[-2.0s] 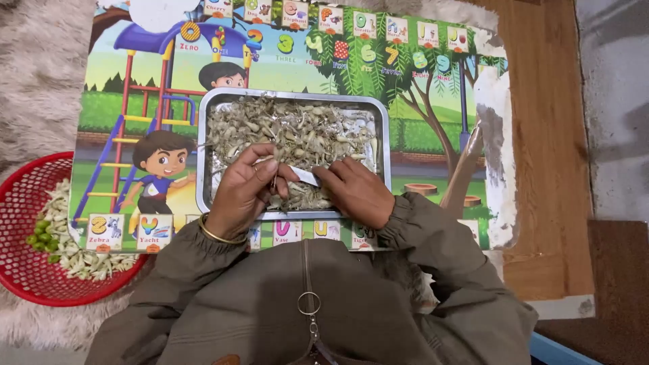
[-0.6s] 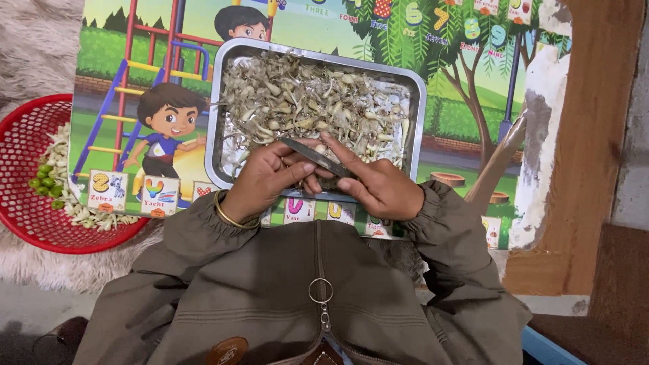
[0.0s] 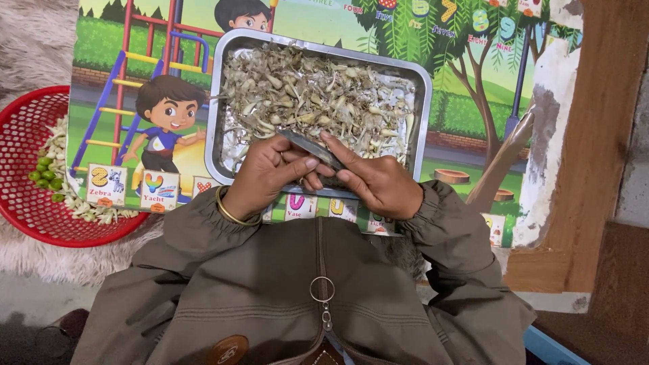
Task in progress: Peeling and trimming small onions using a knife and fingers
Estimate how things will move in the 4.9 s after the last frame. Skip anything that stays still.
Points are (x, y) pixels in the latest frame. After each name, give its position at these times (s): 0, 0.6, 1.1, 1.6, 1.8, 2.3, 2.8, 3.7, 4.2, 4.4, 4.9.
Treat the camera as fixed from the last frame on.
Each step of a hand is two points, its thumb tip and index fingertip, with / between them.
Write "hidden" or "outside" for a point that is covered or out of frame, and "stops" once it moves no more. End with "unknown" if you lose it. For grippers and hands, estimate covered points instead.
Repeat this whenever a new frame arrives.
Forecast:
yellow-handled knife: (316, 150) (322, 139) (321, 145) (334, 113) (322, 161) (315, 150) (319, 160) (315, 153) (319, 157) (319, 150) (315, 148)
small pale onion: (319, 151) (314, 158) (314, 166) (315, 148) (318, 149) (315, 157) (318, 153) hidden hidden hidden hidden
left hand: (310, 161)/(316, 152) (302, 145)/(315, 144) (308, 166)/(321, 157) (307, 162)/(317, 137) (307, 168)/(316, 141) (309, 167)/(317, 146) (307, 165)/(314, 143) (314, 162)/(316, 155) (315, 160)/(317, 159) stops
right hand: (345, 173)/(326, 136) (353, 168)/(329, 127) (355, 171)/(332, 133) (364, 149)/(348, 114) (345, 178)/(328, 127) (346, 172)/(323, 140) (350, 181)/(326, 145) (346, 175)/(321, 145) (353, 178)/(329, 143) (350, 171)/(322, 143) (345, 174)/(319, 139)

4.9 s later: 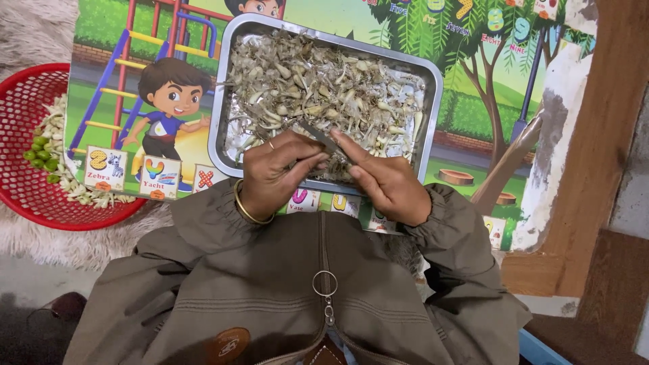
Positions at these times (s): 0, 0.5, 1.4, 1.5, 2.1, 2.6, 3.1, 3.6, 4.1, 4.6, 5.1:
yellow-handled knife: (327, 141) (339, 149) (346, 132) (366, 106) (353, 154) (350, 147) (326, 153) (372, 150) (328, 152) (351, 157) (335, 175)
left hand: (321, 153)/(324, 154) (323, 151)/(323, 150) (318, 155)/(327, 148) (317, 150)/(322, 136) (318, 152)/(336, 143) (320, 152)/(335, 141) (315, 155)/(324, 174) (319, 155)/(339, 147) (321, 158)/(326, 179) (316, 154)/(336, 159) (317, 171)/(338, 168)
right hand: (356, 169)/(331, 132) (360, 167)/(335, 135) (376, 151)/(339, 141) (385, 137)/(354, 133) (374, 162)/(345, 136) (367, 157)/(340, 133) (360, 172)/(334, 145) (386, 160)/(360, 132) (365, 174)/(341, 146) (372, 176)/(350, 132) (364, 189)/(339, 163)

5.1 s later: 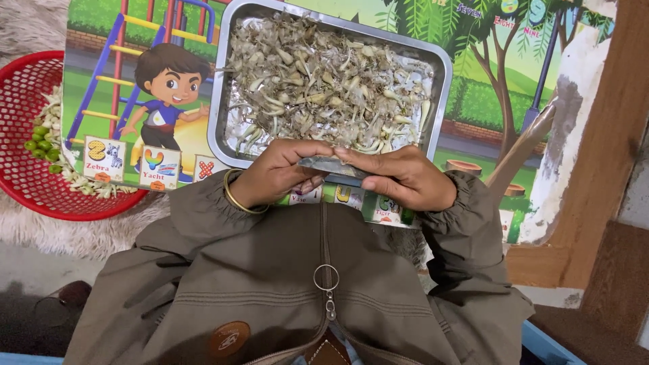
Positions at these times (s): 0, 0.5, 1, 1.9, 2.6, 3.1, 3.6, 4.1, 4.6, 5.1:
yellow-handled knife: (335, 167) (336, 167) (376, 125) (364, 138) (354, 120) (362, 121) (355, 135) (355, 95) (352, 131) (365, 133)
left hand: (316, 163)/(338, 160) (318, 163)/(340, 160) (325, 151)/(336, 138) (317, 141)/(334, 125) (323, 150)/(336, 131) (315, 142)/(333, 126) (313, 143)/(334, 135) (318, 150)/(337, 142) (320, 143)/(330, 127) (322, 149)/(330, 127)
right hand: (366, 181)/(339, 155) (367, 180)/(340, 155) (389, 127)/(371, 122) (380, 151)/(351, 121) (374, 147)/(356, 105) (379, 150)/(364, 109) (370, 154)/(350, 118) (379, 132)/(370, 93) (370, 150)/(354, 104) (372, 149)/(354, 102)

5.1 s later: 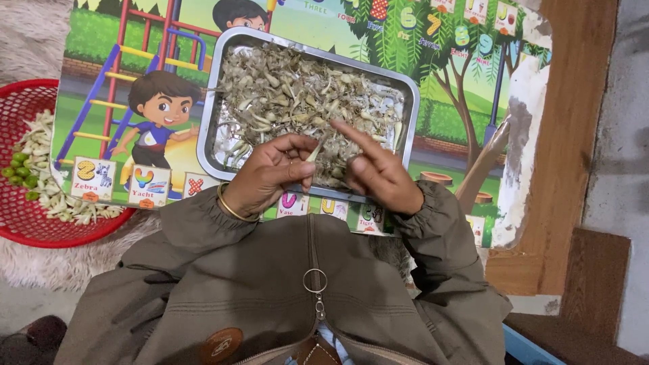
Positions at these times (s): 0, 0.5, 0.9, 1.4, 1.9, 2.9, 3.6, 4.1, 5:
yellow-handled knife: (348, 148) (323, 154) (320, 155) (357, 143) (356, 139) (182, 156) (186, 156) (191, 161) (275, 145)
small pale onion: (313, 155) (308, 160) (306, 161) (304, 154) hidden hidden (178, 162) hidden hidden
left hand: (309, 165)/(315, 146) (314, 171)/(311, 148) (313, 168)/(307, 150) (309, 163)/(306, 144) (257, 150)/(256, 138) (183, 162)/(188, 165) (165, 162)/(164, 156) (185, 166)/(178, 149) (16, 150)/(11, 150)
right hand: (354, 162)/(337, 122) (344, 176)/(329, 145) (342, 171)/(327, 134) (366, 154)/(353, 116) (345, 149)/(348, 111) (240, 184)/(197, 159) (241, 188)/(203, 159) (243, 191)/(205, 162) (262, 192)/(235, 161)

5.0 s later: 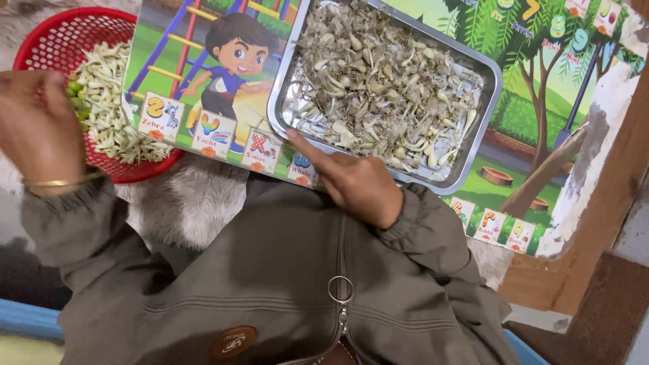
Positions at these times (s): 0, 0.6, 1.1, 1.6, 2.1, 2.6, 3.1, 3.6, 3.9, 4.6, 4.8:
yellow-handled knife: (340, 124) (400, 123) (436, 117) (437, 119) (447, 111) (464, 113) (462, 112) (401, 128) (446, 122) (457, 118) (420, 117)
small slender onion: hidden hidden hidden hidden (393, 111) (400, 112) (407, 114) hidden hidden hidden hidden
left hand: (59, 80)/(54, 80) (249, 128)/(244, 128) (338, 124)/(325, 124) (371, 125)/(370, 129) (394, 117)/(400, 104) (386, 128)/(391, 125) (364, 148)/(380, 140) (373, 79)/(364, 84) (375, 124)/(364, 116) (385, 100)/(400, 87) (385, 126)/(396, 106)
right hand: (313, 173)/(296, 136) (406, 168)/(411, 127) (431, 163)/(450, 117) (436, 162)/(448, 121) (446, 153)/(423, 118) (451, 155)/(437, 116) (448, 156)/(428, 122) (410, 165)/(405, 174) (445, 156)/(437, 180) (456, 164)/(443, 142) (421, 162)/(418, 122)

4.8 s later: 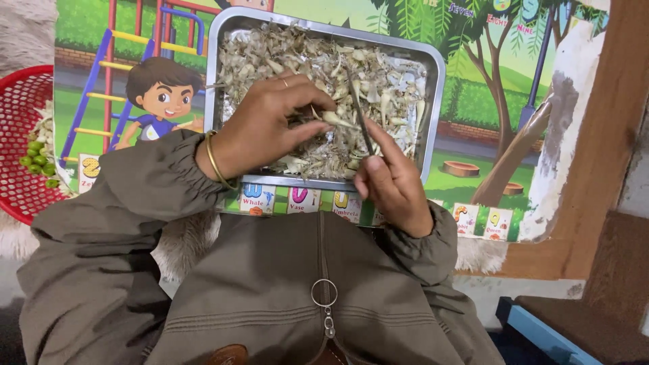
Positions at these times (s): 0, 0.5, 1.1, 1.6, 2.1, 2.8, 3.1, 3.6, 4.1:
yellow-handled knife: (360, 114) (378, 99) (327, 152) (325, 135) (359, 129) (351, 118) (311, 127) (315, 137) (336, 129)
small tapered onion: (334, 119) (362, 95) hidden hidden hidden hidden hidden hidden hidden
small brown-skinned onion: hidden hidden (323, 94) (339, 119) (340, 130) (338, 131) (334, 118) (335, 124) (328, 131)
left hand: (326, 129)/(331, 108) (318, 97)/(299, 108) (317, 104)/(326, 103) (320, 145)/(336, 123) (319, 151)/(339, 126) (318, 149)/(334, 125) (313, 143)/(330, 117) (314, 146)/(330, 122) (313, 144)/(326, 123)
right hand: (369, 158)/(362, 119) (379, 144)/(371, 108) (338, 174)/(327, 129) (348, 160)/(357, 113) (372, 154)/(359, 115) (368, 148)/(356, 110) (337, 158)/(328, 126) (339, 160)/(353, 108) (350, 150)/(346, 109)

